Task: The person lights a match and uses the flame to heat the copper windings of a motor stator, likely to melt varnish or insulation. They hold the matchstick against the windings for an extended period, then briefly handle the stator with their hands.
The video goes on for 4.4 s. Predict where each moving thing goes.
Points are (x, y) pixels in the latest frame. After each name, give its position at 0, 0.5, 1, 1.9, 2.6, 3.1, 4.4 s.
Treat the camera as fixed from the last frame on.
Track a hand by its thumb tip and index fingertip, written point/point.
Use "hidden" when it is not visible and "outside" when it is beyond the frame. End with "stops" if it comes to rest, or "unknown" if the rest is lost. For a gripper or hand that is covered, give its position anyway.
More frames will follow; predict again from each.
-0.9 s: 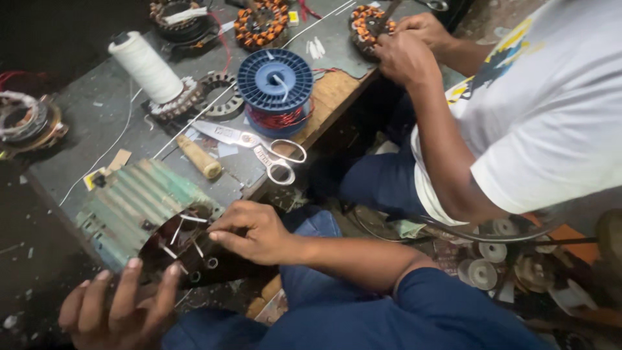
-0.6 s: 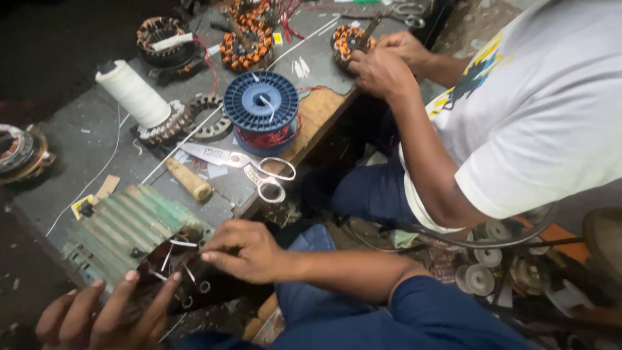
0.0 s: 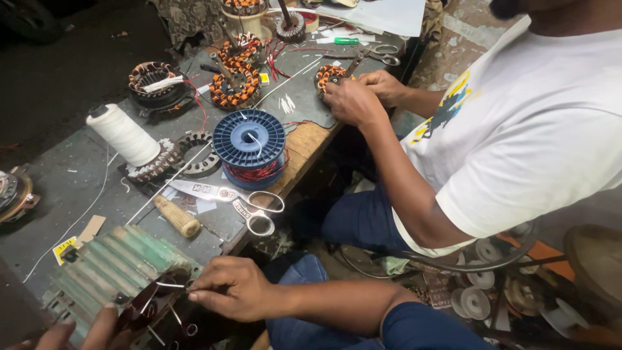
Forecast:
thin copper lead wire with white sleeve: (175, 286) (175, 285) (176, 286) (211, 258) (215, 256) (218, 224) (212, 244)
left hand: (132, 327)/(127, 313) (118, 332)/(105, 320) (131, 340)/(125, 338) (234, 343)/(230, 338) (205, 293)/(192, 279) (214, 267)/(212, 239) (196, 285)/(181, 268)
right hand: (195, 299)/(195, 291) (193, 299)/(192, 291) (196, 299)/(195, 291) (217, 277)/(216, 268) (227, 274)/(224, 267) (248, 245)/(246, 241) (226, 261)/(225, 260)

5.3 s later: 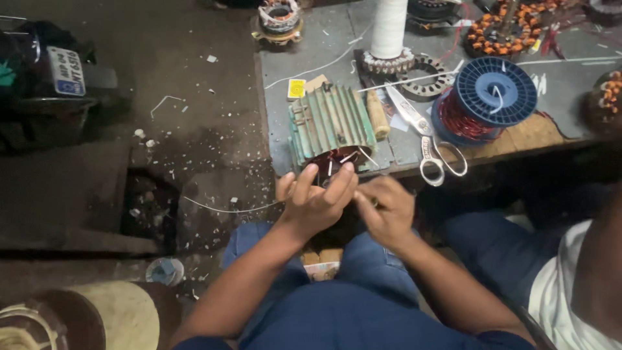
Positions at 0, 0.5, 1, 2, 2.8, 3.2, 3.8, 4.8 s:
left hand: (351, 174)/(352, 170) (342, 171)/(347, 173) (338, 174)/(344, 174) (344, 172)/(345, 175) (330, 180)/(336, 175) (340, 200)/(343, 197) (348, 184)/(342, 173) (356, 167)/(358, 162)
right hand: (360, 184)/(364, 184) (354, 185)/(356, 184) (352, 186)/(354, 184) (360, 183)/(362, 187) (362, 177)/(365, 176) (399, 145)/(401, 147) (405, 189)/(414, 183) (389, 164)/(377, 152)

